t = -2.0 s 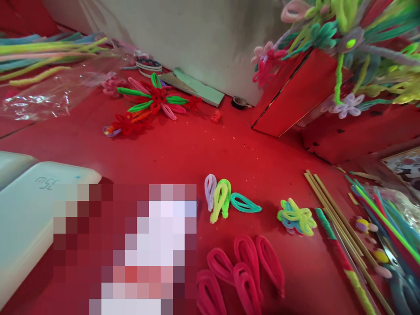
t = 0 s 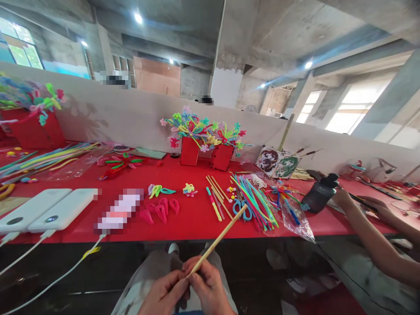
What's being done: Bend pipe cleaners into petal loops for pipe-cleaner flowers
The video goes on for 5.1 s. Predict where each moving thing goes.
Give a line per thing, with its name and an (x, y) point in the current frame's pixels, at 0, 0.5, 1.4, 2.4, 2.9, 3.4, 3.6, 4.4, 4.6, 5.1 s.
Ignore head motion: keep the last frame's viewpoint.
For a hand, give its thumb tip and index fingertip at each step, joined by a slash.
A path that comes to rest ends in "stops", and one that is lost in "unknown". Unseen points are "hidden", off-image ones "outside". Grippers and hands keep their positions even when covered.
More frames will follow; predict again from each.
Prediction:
bare wooden stick: (217, 241) (219, 238) (170, 272) (190, 251) (171, 181) (180, 170) (186, 173) (180, 178) (186, 180) (187, 218)
left hand: (193, 274)/(189, 297) (196, 269)/(190, 299) (151, 258)/(154, 248) unknown
right hand: (192, 274)/(185, 277) (198, 274)/(190, 276) (201, 296)/(196, 296) (232, 227)/(230, 225) (162, 203)/(162, 205) (175, 184)/(174, 186) (181, 182)/(178, 185) (190, 190)/(189, 184) (196, 184)/(196, 181) (189, 224)/(187, 226)

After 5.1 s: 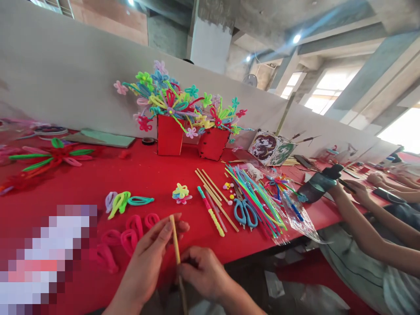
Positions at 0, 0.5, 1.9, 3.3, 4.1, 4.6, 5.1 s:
bare wooden stick: (178, 261) (178, 270) (190, 257) hidden (224, 196) stops
stick wrapped in teal, pink and yellow pipe cleaners: (210, 210) (210, 210) (210, 210) (208, 206) (178, 234) stops
left hand: (174, 224)/(178, 219) (177, 222)/(179, 221) (173, 223)/(172, 221) (180, 229)/(184, 224) (172, 223)/(174, 219) (174, 226)/(172, 226) (178, 228)/(179, 227)
right hand: (182, 265)/(179, 270) (221, 227)/(215, 223) (209, 288)/(199, 269) (219, 224)/(215, 216) (194, 256)/(184, 245) (189, 258)/(188, 264) (190, 248)/(189, 260)

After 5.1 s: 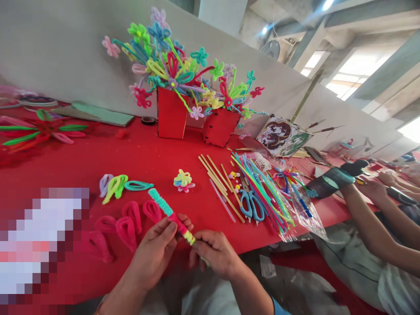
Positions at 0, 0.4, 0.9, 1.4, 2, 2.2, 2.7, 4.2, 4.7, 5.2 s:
stick wrapped in teal, pink and yellow pipe cleaners: (177, 224) (181, 221) (200, 211) (192, 216) (177, 229) (176, 230) (176, 234) (212, 198) stops
left hand: (178, 221)/(179, 219) (179, 221)/(181, 217) (183, 223)/(183, 220) (182, 222)/(179, 208) (172, 218)/(168, 216) (173, 219)/(171, 217) (177, 219)/(177, 220) (196, 236)/(197, 245) (197, 236)/(197, 247) (199, 253)/(200, 266)
right hand: (191, 241)/(189, 253) (195, 236)/(194, 245) (210, 227)/(202, 235) (205, 231)/(199, 238) (187, 250)/(187, 240) (185, 254)/(186, 246) (187, 255)/(184, 249) (215, 208)/(209, 200) (199, 197)/(193, 195) (170, 211)/(173, 208)

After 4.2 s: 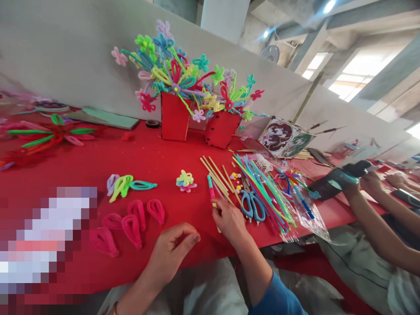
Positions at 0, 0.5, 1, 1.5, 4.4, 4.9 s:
left hand: (197, 234)/(198, 242) (198, 234)/(198, 244) (200, 249)/(200, 262) (119, 274)/(122, 263) (138, 240)/(143, 232) (142, 238)/(142, 232)
right hand: (216, 208)/(211, 200) (200, 197)/(195, 195) (172, 210)/(176, 207) (145, 224)/(148, 212) unknown

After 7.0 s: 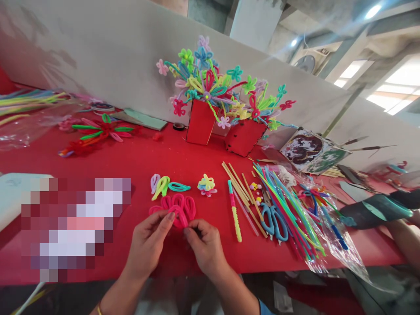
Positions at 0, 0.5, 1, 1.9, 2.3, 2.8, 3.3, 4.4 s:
pink pipe-cleaner petal loop: (178, 217) (184, 215) (180, 213) (185, 211) (188, 208) (193, 209) stops
left hand: (172, 216)/(173, 214) (174, 217)/(176, 214) (177, 219)/(179, 221) (181, 221)/(183, 225) (185, 224)/(188, 229) (185, 223)/(189, 226) (187, 224)/(189, 226) (186, 224)/(188, 230)
right hand: (186, 229)/(184, 233) (187, 227)/(187, 233) (184, 232)/(182, 236) (189, 227)/(188, 232) (189, 228)/(189, 232) (189, 229)/(186, 232) (192, 226)/(191, 230) (193, 226)/(193, 231)

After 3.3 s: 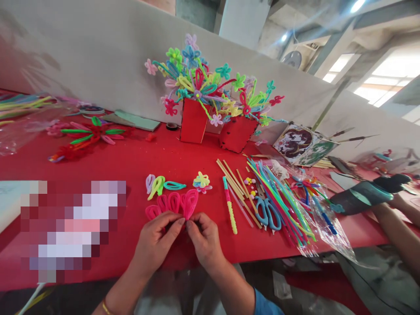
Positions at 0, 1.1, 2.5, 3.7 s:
left hand: (182, 220)/(185, 222) (182, 220)/(184, 226) (179, 246)/(176, 262) (181, 247)/(175, 263)

